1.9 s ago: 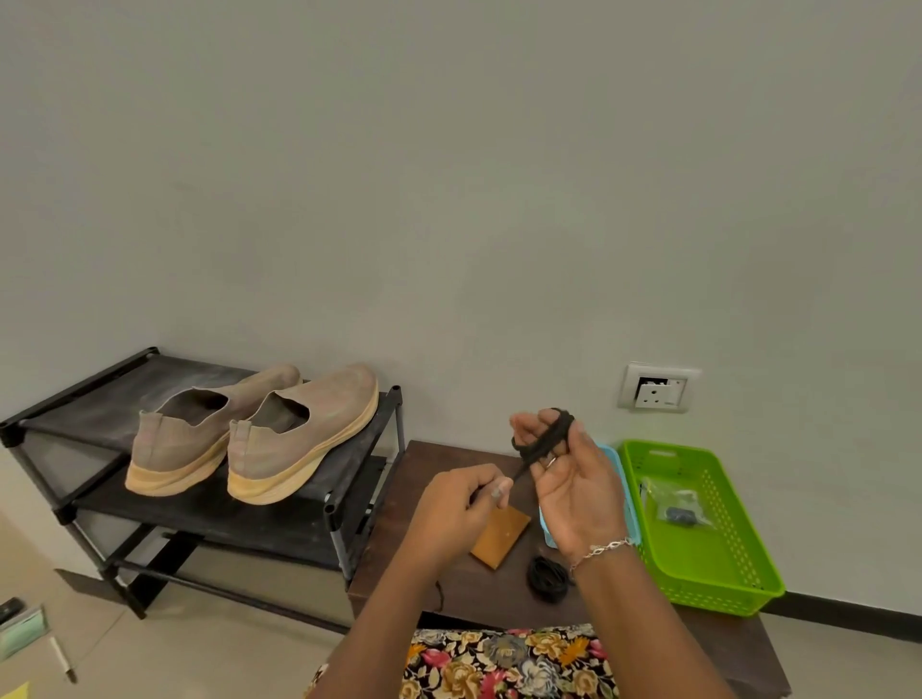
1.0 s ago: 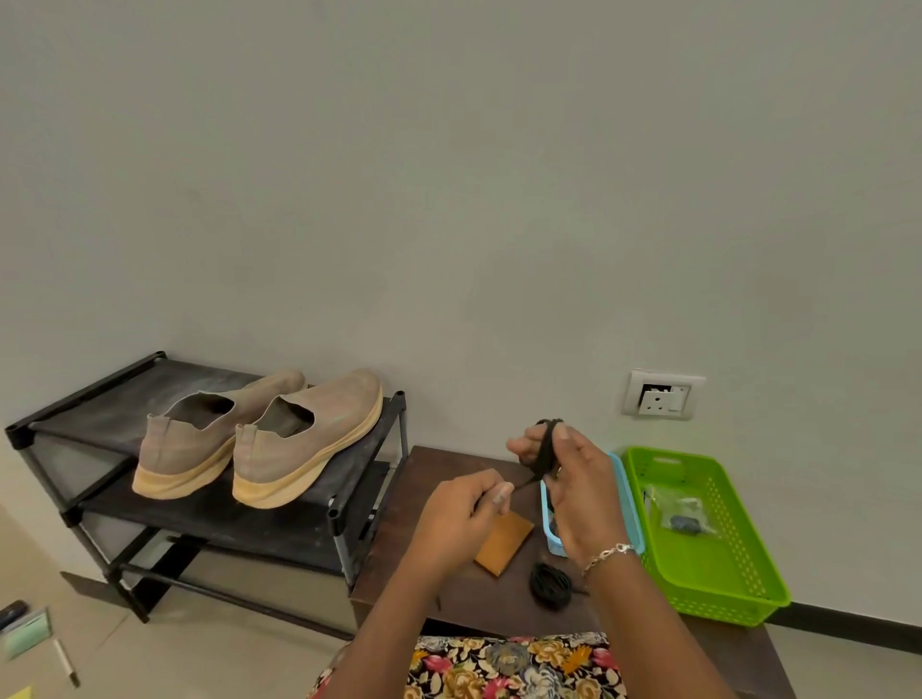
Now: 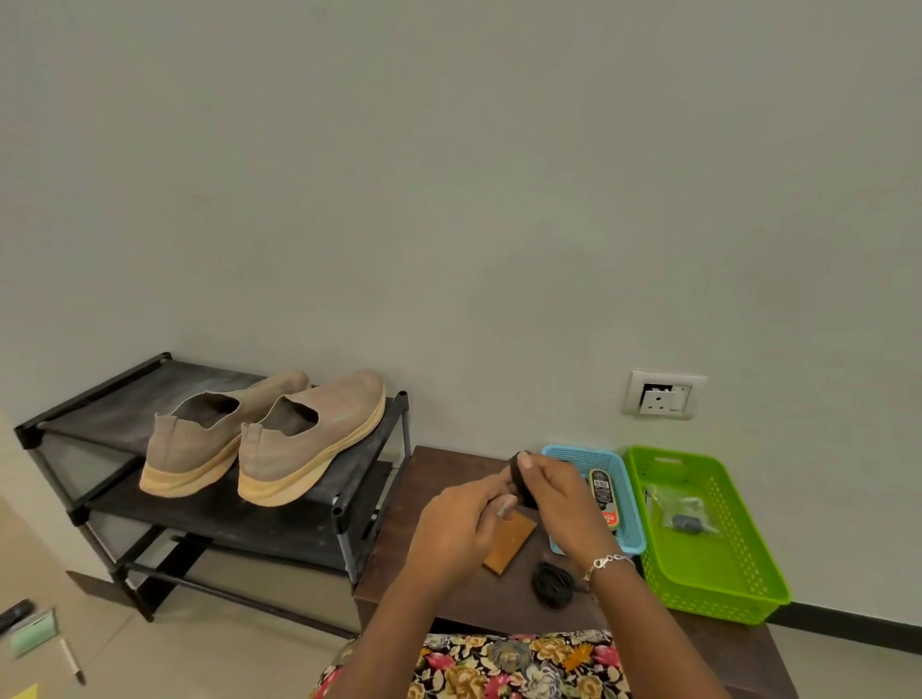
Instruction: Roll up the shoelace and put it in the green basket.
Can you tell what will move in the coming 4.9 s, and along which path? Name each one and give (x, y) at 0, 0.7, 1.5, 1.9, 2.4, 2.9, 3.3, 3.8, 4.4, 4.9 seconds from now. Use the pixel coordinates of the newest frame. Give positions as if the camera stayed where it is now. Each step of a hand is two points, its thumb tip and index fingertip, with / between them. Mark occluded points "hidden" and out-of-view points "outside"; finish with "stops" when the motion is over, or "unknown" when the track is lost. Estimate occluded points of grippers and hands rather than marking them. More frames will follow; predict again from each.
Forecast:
black shoelace: (521, 481) (508, 524) (515, 529) (549, 535) (555, 542) (534, 555) (513, 549) (528, 548) (663, 537) (701, 571)
black shoelace: (553, 584) (553, 584) (553, 584) (553, 584) (553, 584) (553, 584) (548, 580) (570, 587) (719, 558) (724, 579)
left hand: (515, 495)/(508, 510) (501, 491)/(498, 499) (495, 495)/(494, 499) (538, 515)/(545, 509) (541, 521)/(554, 528) (521, 546)/(524, 538) (499, 545)/(501, 539) (515, 543)/(518, 538) (652, 522)/(647, 518) (675, 538)/(679, 543)
right hand: (518, 450)/(503, 487) (496, 469)/(512, 522) (508, 515)/(501, 499) (543, 511)/(533, 502) (549, 530)/(540, 523) (575, 537)/(569, 533) (561, 571)/(568, 562) (584, 574)/(583, 574) (736, 544)/(730, 541) (736, 557)/(727, 555)

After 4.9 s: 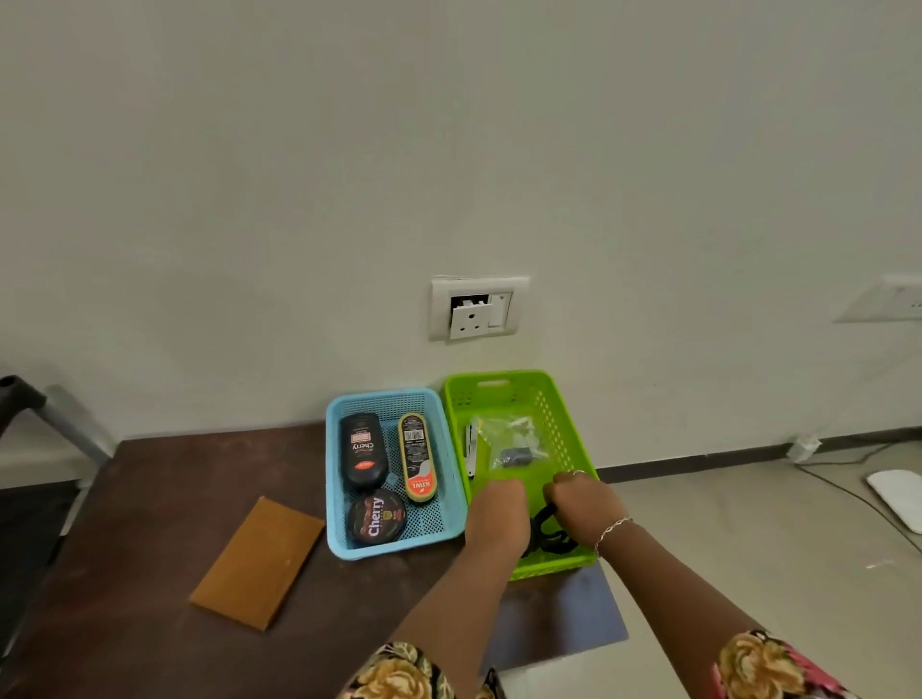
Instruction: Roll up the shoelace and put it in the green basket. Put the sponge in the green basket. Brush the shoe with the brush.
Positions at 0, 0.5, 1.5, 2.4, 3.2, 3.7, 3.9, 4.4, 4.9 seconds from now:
black shoelace: (555, 529) (533, 486) (543, 484) stops
flat orange-brown sponge: (258, 562) (258, 562) (258, 562) (242, 559) (504, 495) (507, 512) (506, 515) (513, 502) (513, 502)
left hand: (500, 505)/(505, 505) (495, 484)/(502, 485) (251, 574)/(249, 561) (162, 610)/(149, 584) (420, 535)/(412, 501) (415, 551)/(408, 516) (394, 556)/(388, 515) (72, 683)/(65, 632) unknown
right hand: (566, 498)/(558, 492) (545, 464)/(543, 458) (351, 560)/(342, 568) (259, 571)/(275, 559) (524, 508)/(531, 491) (528, 513)/(532, 512) (521, 494)/(523, 494) (228, 587)/(222, 569) outside

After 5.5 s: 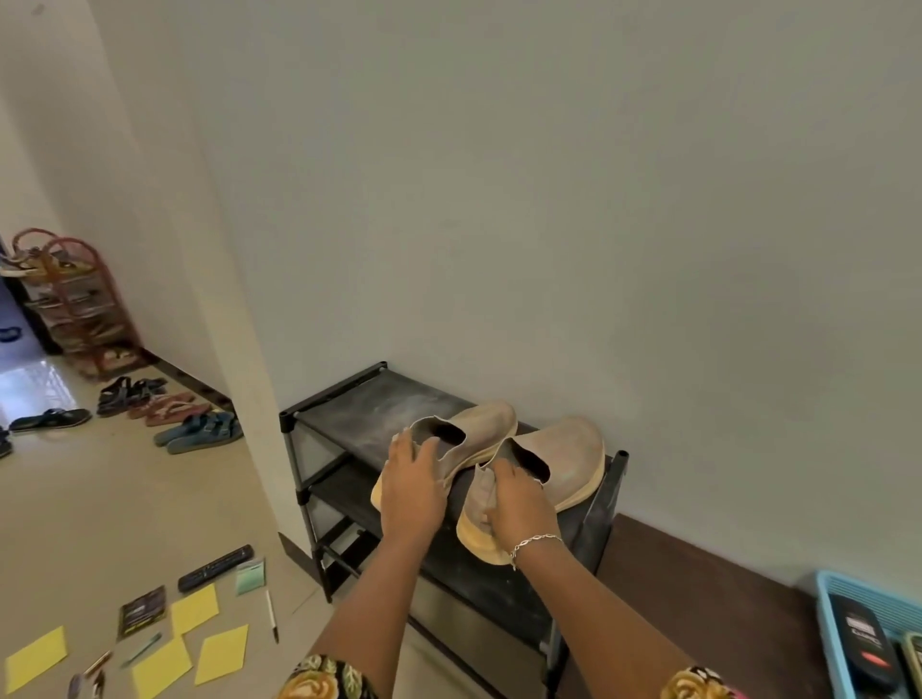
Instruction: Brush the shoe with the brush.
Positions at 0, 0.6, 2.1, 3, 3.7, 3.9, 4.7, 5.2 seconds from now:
beige slip-on shoe: (536, 476) (601, 457) (679, 687) (698, 662) (689, 682) (693, 680) (679, 670) (677, 691)
yellow shoe brush with black bristles: (913, 660) (913, 660) outside outside outside outside outside outside
left hand: (440, 471)/(432, 428) (566, 511)/(567, 469) outside outside outside outside/(706, 692) outside/(742, 687) outside/(731, 697)
right hand: (486, 500)/(490, 467) (609, 505)/(597, 487) outside/(910, 677) outside outside outside unknown

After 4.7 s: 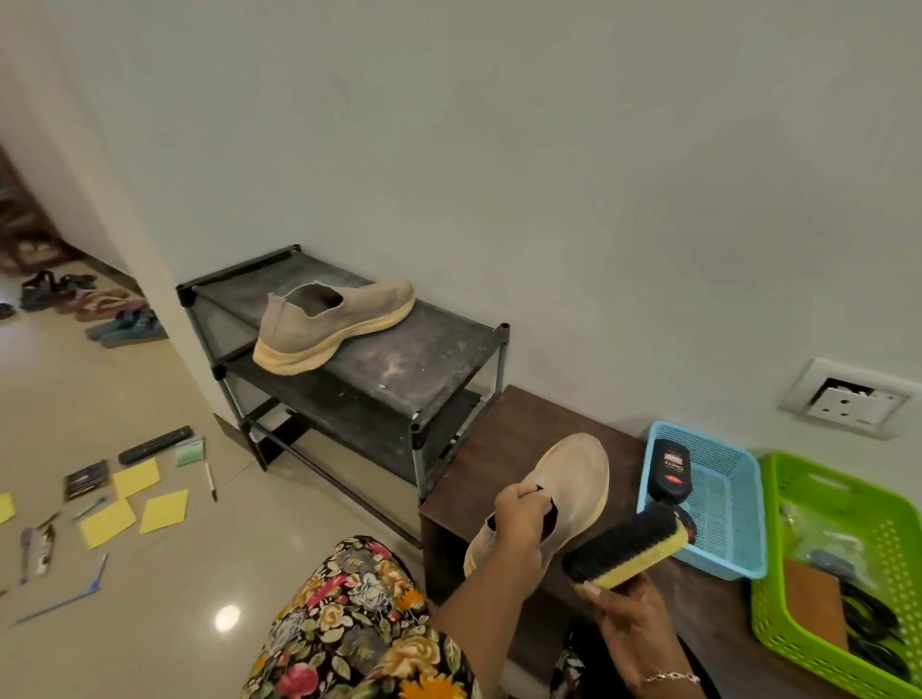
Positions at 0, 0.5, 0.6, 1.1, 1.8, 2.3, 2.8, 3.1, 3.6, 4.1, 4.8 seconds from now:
beige slip-on shoe: (550, 507) (552, 519) (555, 520) (533, 509) (495, 490) (491, 500) stops
yellow shoe brush with black bristles: (624, 547) (620, 547) (618, 543) (536, 488) (562, 481) (599, 480) (536, 474) (574, 469) (566, 475) (546, 467) (535, 469)
left hand: (549, 500)/(545, 488) (523, 506)/(531, 492) (533, 505)/(544, 473) (511, 512)/(527, 516) (482, 470)/(502, 466) (471, 482)/(482, 472) (474, 476)/(484, 470) (474, 479)/(481, 478) (479, 488)/(483, 468) (472, 487)/(469, 471) (464, 479)/(467, 476)

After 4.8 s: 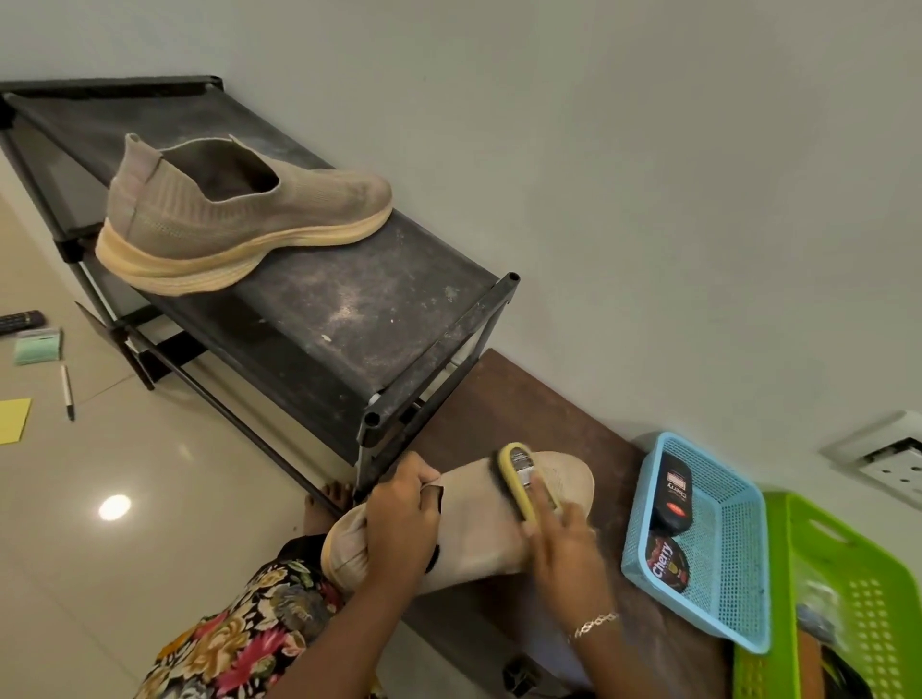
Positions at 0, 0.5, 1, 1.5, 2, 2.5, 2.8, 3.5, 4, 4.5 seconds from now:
yellow shoe brush with black bristles: (526, 489) (549, 482) (547, 492) (553, 485) (572, 492) (562, 498) (480, 511) (474, 512) (471, 515) (459, 536)
right hand: (522, 521)/(548, 467) (544, 506)/(565, 455) (541, 525)/(559, 476) (543, 508)/(560, 462) (566, 520)/(579, 467) (564, 538)/(572, 477) (478, 563)/(506, 488) (462, 557)/(499, 490) (452, 565)/(499, 491) (432, 585)/(484, 514)

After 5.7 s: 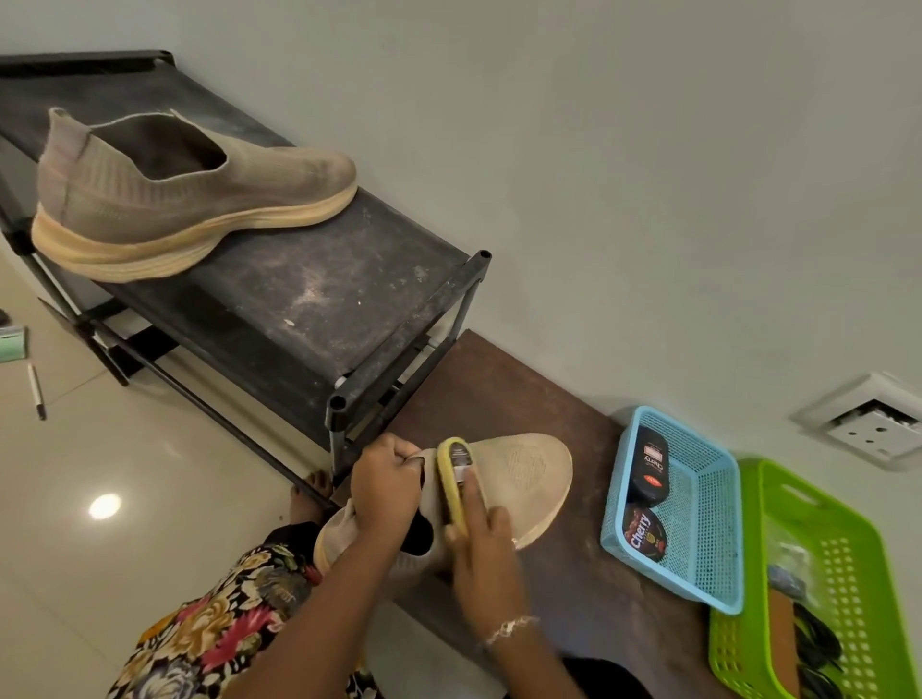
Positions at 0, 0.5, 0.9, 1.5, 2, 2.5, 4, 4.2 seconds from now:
beige slip-on shoe: (439, 507) (440, 499) (444, 500) (443, 495) (442, 496) (445, 498) (464, 500) (463, 501)
yellow shoe brush with black bristles: (460, 487) (476, 483) (554, 447) (473, 486) (469, 472) (486, 483) (536, 549) (535, 549)
left hand: (406, 458)/(417, 455) (403, 448)/(408, 448) (407, 452)/(415, 452) (409, 449)/(412, 449) (409, 448)/(414, 447) (410, 447)/(414, 445) (467, 499)/(429, 492) (454, 528)/(434, 532)
right hand: (442, 525)/(477, 455) (471, 513)/(491, 453) (545, 469)/(566, 423) (473, 528)/(484, 460) (469, 500)/(493, 443) (475, 512)/(511, 456) (533, 560)/(542, 518) (530, 556)/(543, 517)

